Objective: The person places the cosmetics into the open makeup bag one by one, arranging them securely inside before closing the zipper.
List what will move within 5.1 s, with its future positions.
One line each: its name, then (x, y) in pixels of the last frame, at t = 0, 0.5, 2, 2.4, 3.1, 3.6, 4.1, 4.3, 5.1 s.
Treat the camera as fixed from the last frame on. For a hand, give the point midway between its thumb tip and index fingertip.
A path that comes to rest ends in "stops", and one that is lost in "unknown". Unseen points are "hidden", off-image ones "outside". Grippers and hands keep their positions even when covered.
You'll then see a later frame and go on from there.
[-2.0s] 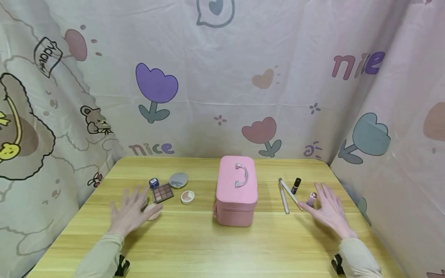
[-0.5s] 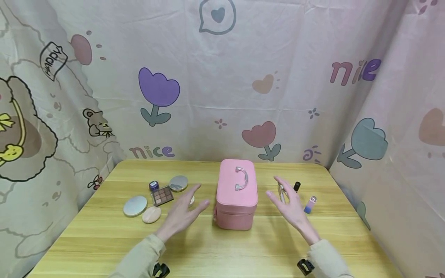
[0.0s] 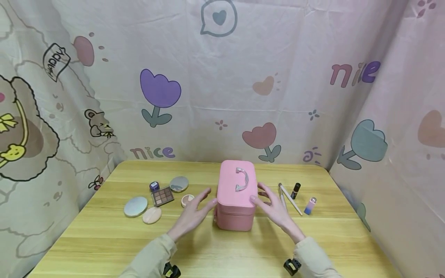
pink makeup case with hinged lid: (236, 195) (236, 195) (236, 194) (238, 192) (244, 192) (248, 193) stops
left hand: (208, 195) (213, 195) (216, 190) (220, 186) (237, 182) (233, 186) (208, 193) (208, 197) (207, 198)
right hand: (252, 191) (249, 190) (252, 190) (254, 189) (260, 185) (278, 180) (282, 177) (282, 176) (277, 179)

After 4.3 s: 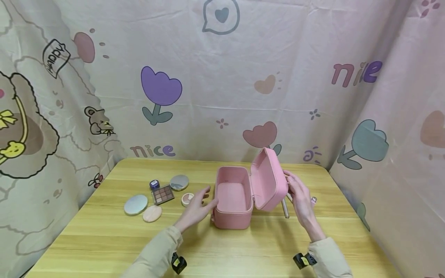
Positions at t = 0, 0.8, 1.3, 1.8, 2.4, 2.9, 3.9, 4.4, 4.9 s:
left hand: (209, 195) (208, 196) (172, 192) (159, 195) (156, 195) (156, 196) (156, 196) (157, 195) (157, 189)

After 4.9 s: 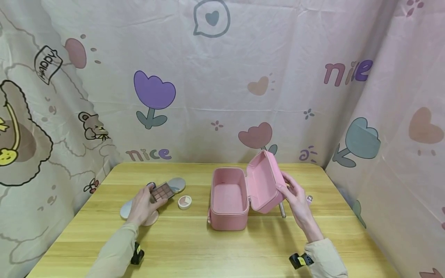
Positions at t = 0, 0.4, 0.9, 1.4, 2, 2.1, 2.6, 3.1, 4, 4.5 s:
eyeshadow palette: (162, 193) (173, 188) (188, 183) (207, 179) (223, 179) (225, 180) (229, 182) (229, 195) stops
left hand: (153, 193) (164, 190) (180, 184) (200, 180) (217, 180) (219, 181) (224, 182) (227, 181) (207, 172) (180, 175)

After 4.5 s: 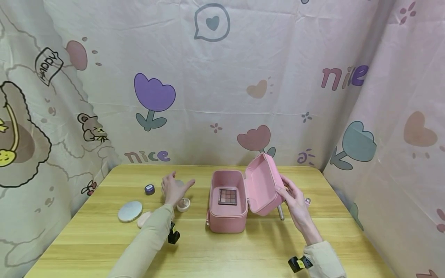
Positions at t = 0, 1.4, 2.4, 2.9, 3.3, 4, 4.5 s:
round mirrored silver compact: (177, 186) (175, 186) (187, 179) (202, 175) (214, 177) (228, 184) (230, 185)
left hand: (179, 177) (170, 188) (182, 180) (197, 176) (211, 178) (224, 185) (226, 187)

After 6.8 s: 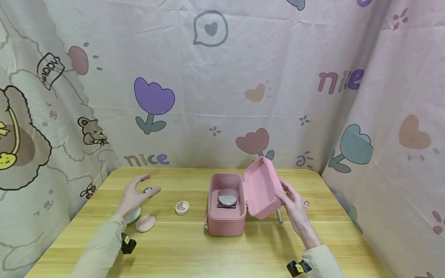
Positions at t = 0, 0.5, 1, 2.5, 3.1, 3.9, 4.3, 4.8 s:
round pale silver-white compact: (132, 216) (132, 216) (129, 214) (128, 212) (133, 206) (149, 195) (161, 189) (177, 185)
left hand: (147, 183) (125, 197) (122, 207) (124, 211) (129, 207) (146, 194) (158, 189) (175, 184)

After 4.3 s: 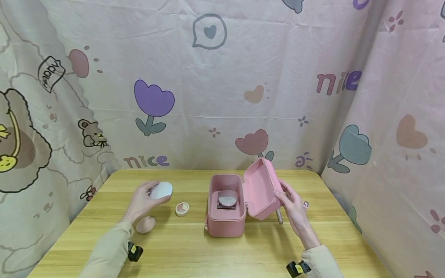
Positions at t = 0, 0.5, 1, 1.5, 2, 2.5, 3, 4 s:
round pale silver-white compact: (161, 191) (177, 186) (190, 181) (204, 181) (217, 181) (227, 185) (231, 189) (231, 193)
left hand: (158, 190) (175, 185) (189, 180) (202, 180) (216, 181) (226, 186) (229, 191) (228, 186)

